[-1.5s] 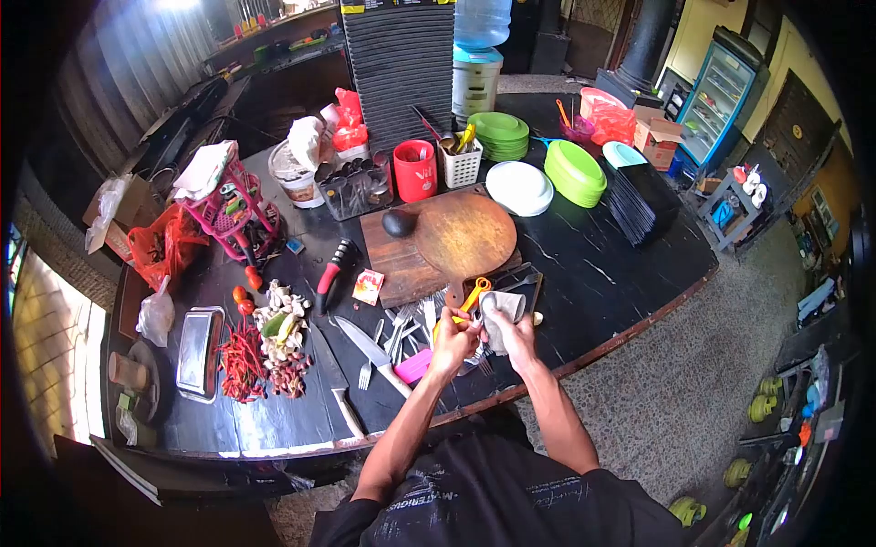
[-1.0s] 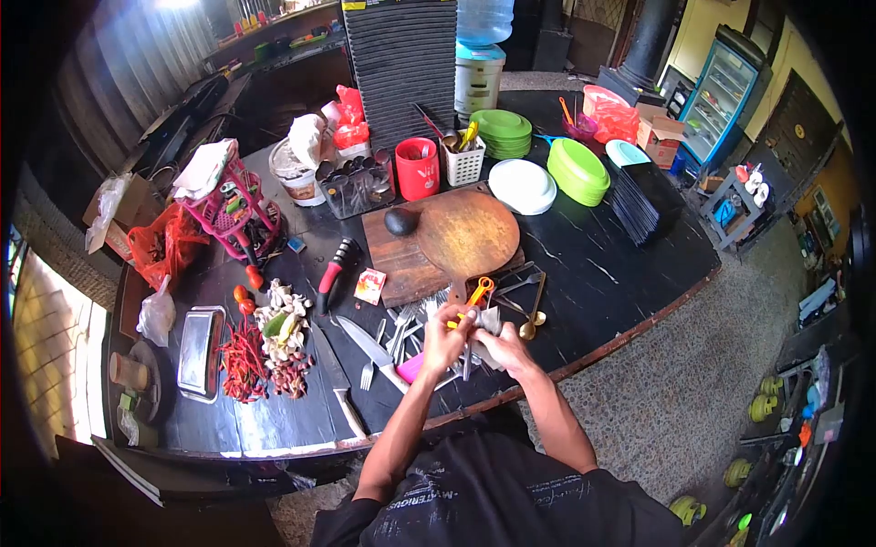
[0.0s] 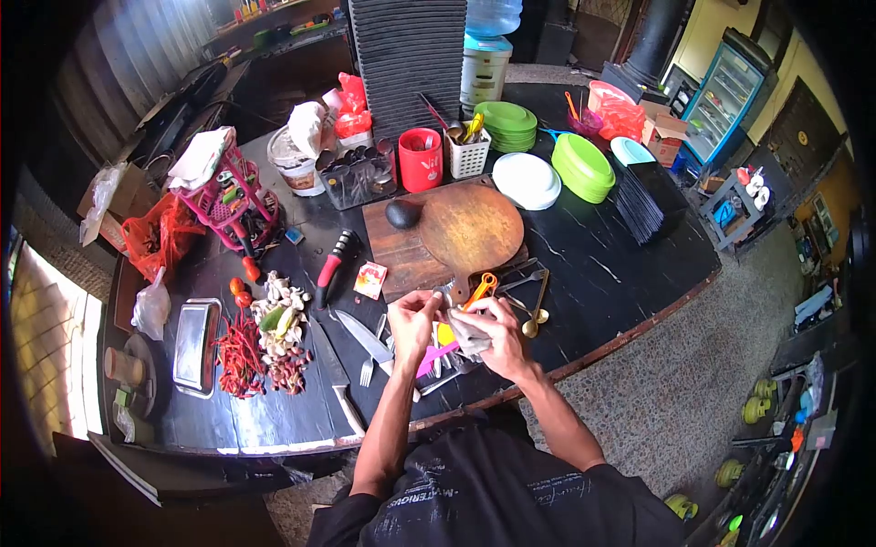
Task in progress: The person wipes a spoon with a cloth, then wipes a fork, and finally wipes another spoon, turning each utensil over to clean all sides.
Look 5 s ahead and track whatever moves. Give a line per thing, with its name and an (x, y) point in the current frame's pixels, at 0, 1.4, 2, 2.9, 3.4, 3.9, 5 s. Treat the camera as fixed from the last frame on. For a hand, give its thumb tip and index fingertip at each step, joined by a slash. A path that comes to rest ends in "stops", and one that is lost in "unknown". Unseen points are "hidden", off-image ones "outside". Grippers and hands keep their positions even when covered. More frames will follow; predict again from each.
grey cloth: (468, 332) (457, 333) (489, 318) (515, 312) (599, 324) (591, 345) (533, 308)
silver spoon: (446, 306) (422, 315) (327, 139) hidden hidden hidden hidden
long gold spoon: (538, 304) (538, 304) (538, 304) (538, 304) (538, 304) (500, 295) (493, 321)
left hand: (438, 294)/(442, 298) (405, 286)/(405, 289) (320, 137)/(320, 129) (380, 177)/(373, 187) (533, 330)/(531, 315) (519, 302)/(521, 298) (504, 304)/(506, 294)
right hand: (469, 337)/(458, 311) (442, 343)/(446, 333) (476, 321)/(478, 316) (503, 313)/(505, 307) (589, 317)/(594, 310) (583, 338)/(586, 331) (524, 307)/(525, 292)

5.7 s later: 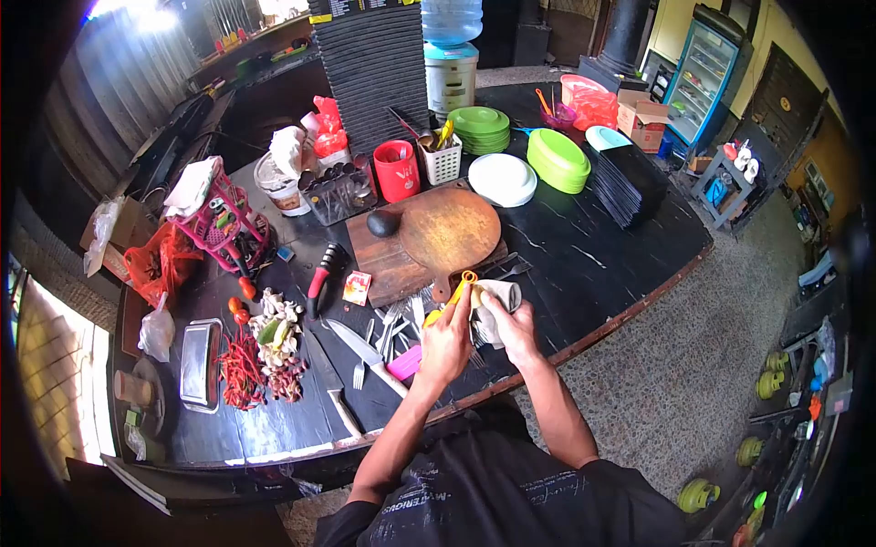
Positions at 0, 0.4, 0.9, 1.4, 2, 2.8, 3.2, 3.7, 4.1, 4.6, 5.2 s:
grey cloth: (497, 305) (467, 319) (458, 316) (458, 315) (472, 302) (460, 315) (451, 323) (443, 337) (454, 338) (440, 328) (463, 353)
long gold spoon: (465, 317) (442, 361) (437, 359) (435, 364) (446, 326) (436, 336) (431, 358) (424, 339) (409, 320) (440, 339) (402, 325)
left hand: (468, 316)/(467, 283) (457, 318)/(463, 318) (451, 321)/(461, 312) (450, 321)/(458, 317) (448, 317)/(456, 333) (434, 317)/(425, 298) (425, 309)/(424, 308) (404, 295)/(405, 300) (376, 286)/(381, 295) (411, 294)/(415, 301) (363, 289)/(367, 293)
right hand: (486, 295)/(483, 289) (473, 319)/(458, 299) (461, 321)/(453, 296) (462, 316)/(451, 294) (468, 301)/(460, 290) (442, 316)/(437, 311) (427, 332)/(432, 321) (429, 348)/(429, 342) (441, 350)/(437, 344) (440, 333)/(428, 308) (453, 352)/(442, 339)

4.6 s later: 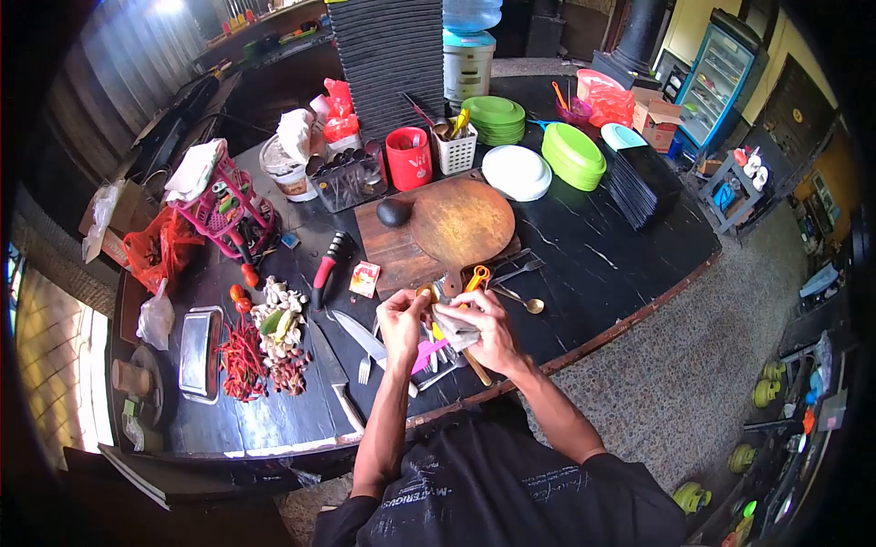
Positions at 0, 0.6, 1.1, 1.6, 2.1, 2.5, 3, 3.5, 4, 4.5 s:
grey cloth: (456, 328) (478, 355) (456, 313) (443, 338) (450, 340) (473, 335) (476, 315) (478, 317) (533, 332) (572, 355)
long gold spoon: (454, 339) (415, 323) (445, 349) (428, 349) (397, 305) (300, 177) (315, 156) hidden hidden hidden
long gold spoon: (520, 298) (520, 298) (520, 298) (520, 298) (520, 298) (520, 298) (520, 298) (520, 298) (520, 298) (546, 300)
left hand: (426, 291)/(429, 298) (375, 284)/(379, 288) (435, 305)/(427, 301) (412, 297)/(406, 298) (357, 263)/(354, 268) (262, 171)/(265, 164) (298, 153)/(304, 142) (335, 180)/(315, 158) (519, 284)/(526, 267) (545, 302)/(553, 295)
right hand: (455, 333)/(444, 307) (467, 353)/(457, 340) (450, 316)/(443, 300) (433, 348)/(433, 344) (439, 349)/(445, 341) (463, 340)/(463, 334) (467, 321)/(469, 319) (467, 324)/(470, 321) (523, 332)/(525, 326) (564, 351)/(565, 345)

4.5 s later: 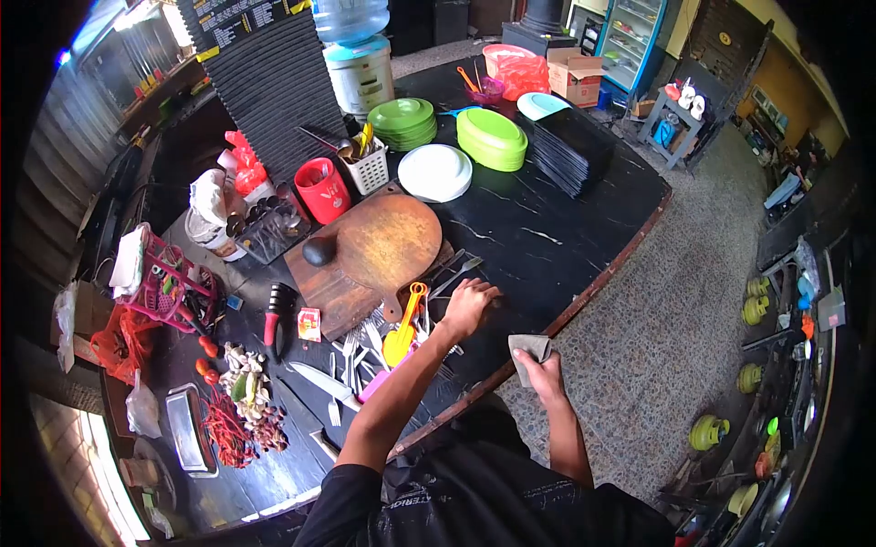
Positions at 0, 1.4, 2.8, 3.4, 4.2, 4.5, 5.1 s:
grey cloth: (528, 353) (424, 366) (434, 373) (408, 346) (410, 334) (408, 323) (411, 341)
long gold spoon: (490, 299) (388, 335) (368, 316) (397, 329) (388, 328) (394, 332) (403, 371)
left hand: (488, 304)/(494, 295) (352, 299)/(352, 296) (355, 319)/(360, 317) (386, 334)/(393, 322) (376, 334)/(382, 323) (390, 336)/(387, 326) (382, 338)/(378, 326)
right hand: (517, 351)/(518, 343) (412, 376)/(409, 371) (422, 378)/(413, 361) (418, 349)/(396, 329) (413, 334)/(399, 313) (397, 323)/(392, 312) (393, 342)/(386, 334)

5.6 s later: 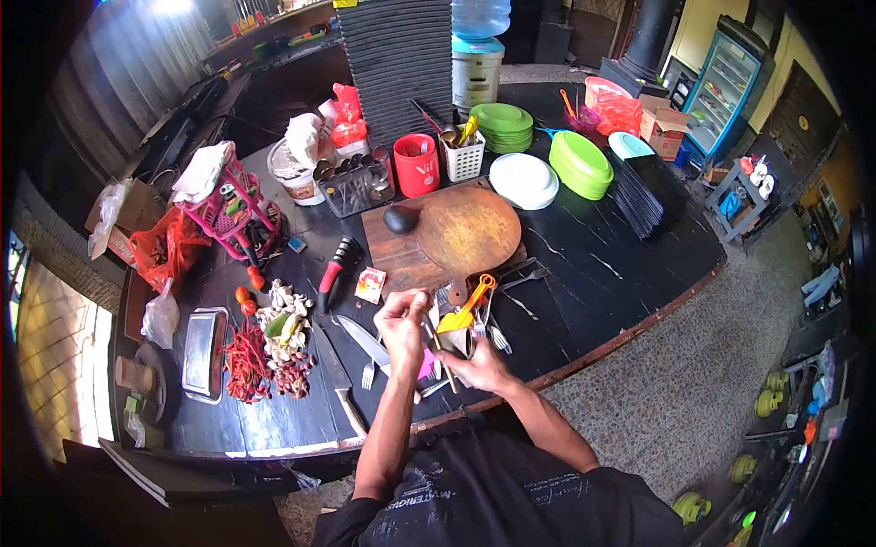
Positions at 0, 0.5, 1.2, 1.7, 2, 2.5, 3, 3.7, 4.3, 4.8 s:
grey cloth: (460, 341) (474, 328) (460, 364) (463, 322) (456, 341) (488, 334) (487, 322) (506, 323) (551, 347) (584, 344)
long gold spoon: (438, 346) (425, 330) (412, 318) (439, 316) (423, 320) (330, 195) (314, 160) hidden hidden hidden
silver fork: (526, 278) (526, 278) (526, 278) (526, 278) (526, 278) (526, 278) (526, 278) (526, 278) (536, 275) (553, 278)
left hand: (422, 292)/(424, 292) (390, 286)/(392, 287) (384, 286)/(386, 287) (434, 305)/(433, 303) (403, 290)/(403, 288) (301, 186)/(301, 180) (303, 153)/(304, 143) (366, 191)/(361, 187) (533, 285)/(533, 268) (551, 287)/(551, 284)
right hand: (441, 352)/(441, 345) (463, 337)/(462, 323) (459, 369)/(445, 352) (452, 330)/(451, 313) (445, 346)/(447, 335) (480, 337)/(481, 330) (479, 321)/(482, 320) (499, 321)/(498, 322) (545, 343)/(545, 338) (578, 338)/(577, 335)

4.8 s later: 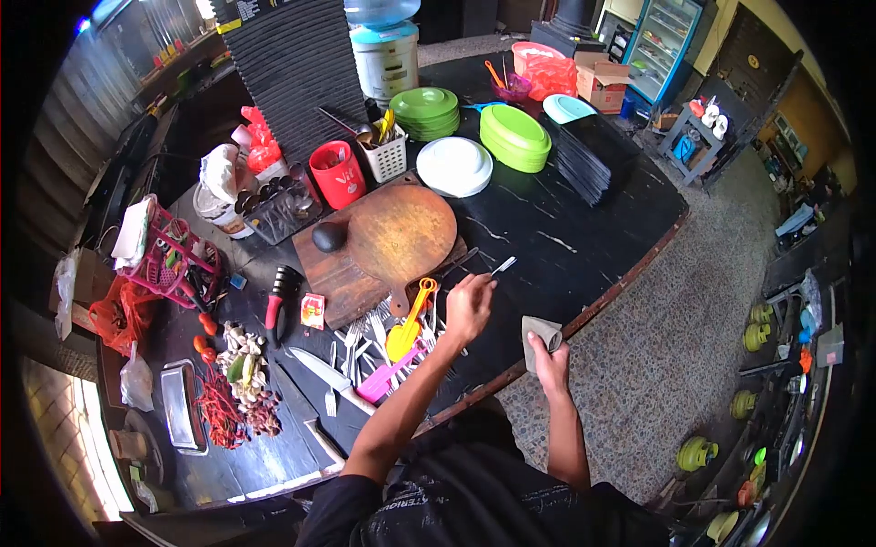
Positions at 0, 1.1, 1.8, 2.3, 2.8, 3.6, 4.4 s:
grey cloth: (539, 338) (428, 346) (430, 336) (423, 331) (405, 338) (413, 376) (401, 397)
silver fork: (494, 272) (413, 344) (409, 336) (398, 347) (399, 371) (360, 362) (355, 363)
left hand: (492, 285)/(492, 281) (416, 346)/(422, 334) (407, 349)/(412, 347) (394, 356)/(382, 354) (378, 352)/(373, 339) (304, 334)/(308, 337) (318, 335)/(324, 338)
right hand: (531, 334)/(531, 328) (431, 346)/(419, 322) (427, 322)/(419, 319) (410, 325)/(406, 316) (392, 344)/(395, 346) (402, 382)/(400, 375) (401, 403)/(378, 394)

